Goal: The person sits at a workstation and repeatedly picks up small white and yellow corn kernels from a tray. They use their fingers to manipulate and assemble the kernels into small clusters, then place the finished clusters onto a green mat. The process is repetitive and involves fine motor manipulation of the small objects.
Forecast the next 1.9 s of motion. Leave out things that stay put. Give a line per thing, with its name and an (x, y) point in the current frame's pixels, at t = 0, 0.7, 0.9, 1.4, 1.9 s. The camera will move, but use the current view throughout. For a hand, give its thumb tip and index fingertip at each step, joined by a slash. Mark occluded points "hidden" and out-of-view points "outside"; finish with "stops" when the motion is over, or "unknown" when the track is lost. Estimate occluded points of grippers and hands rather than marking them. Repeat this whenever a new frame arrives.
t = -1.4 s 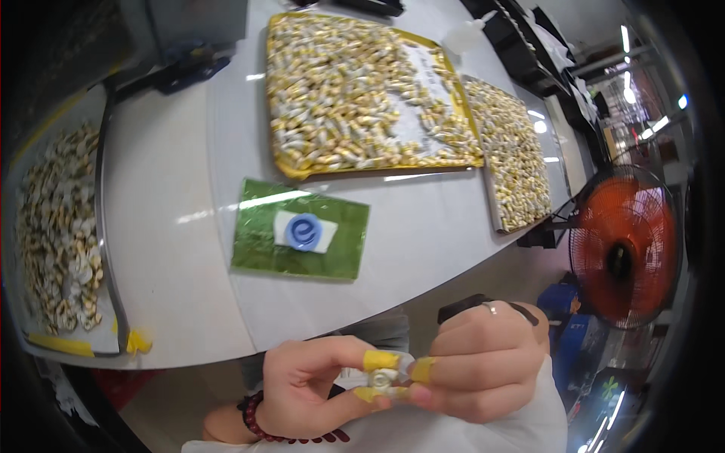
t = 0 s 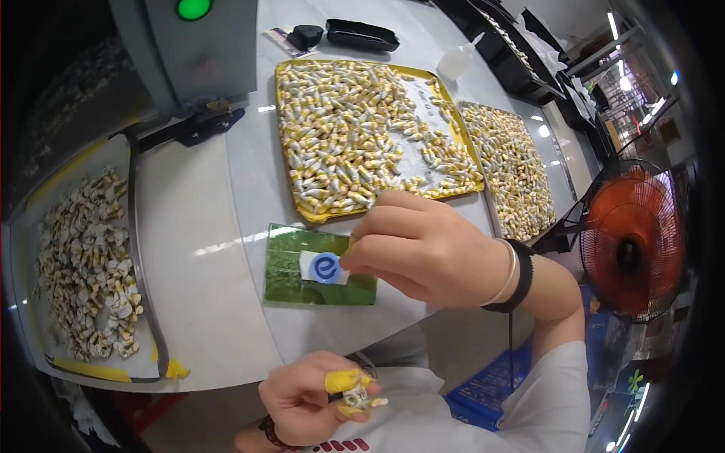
cluster of white and yellow kernels: (358, 398) (322, 399) (334, 399) (366, 402) (389, 405)
single white and yellow kernel: hidden hidden (341, 301) (375, 389) (391, 391)
left hand: (365, 407)/(352, 382) (334, 404)/(312, 382) (347, 396)/(323, 381) (376, 405)/(357, 391) (380, 409)/(379, 395)
right hand: (375, 271)/(363, 263) (365, 286)/(344, 276) (376, 312)/(364, 300) (391, 388)/(390, 382) (394, 387)/(414, 388)

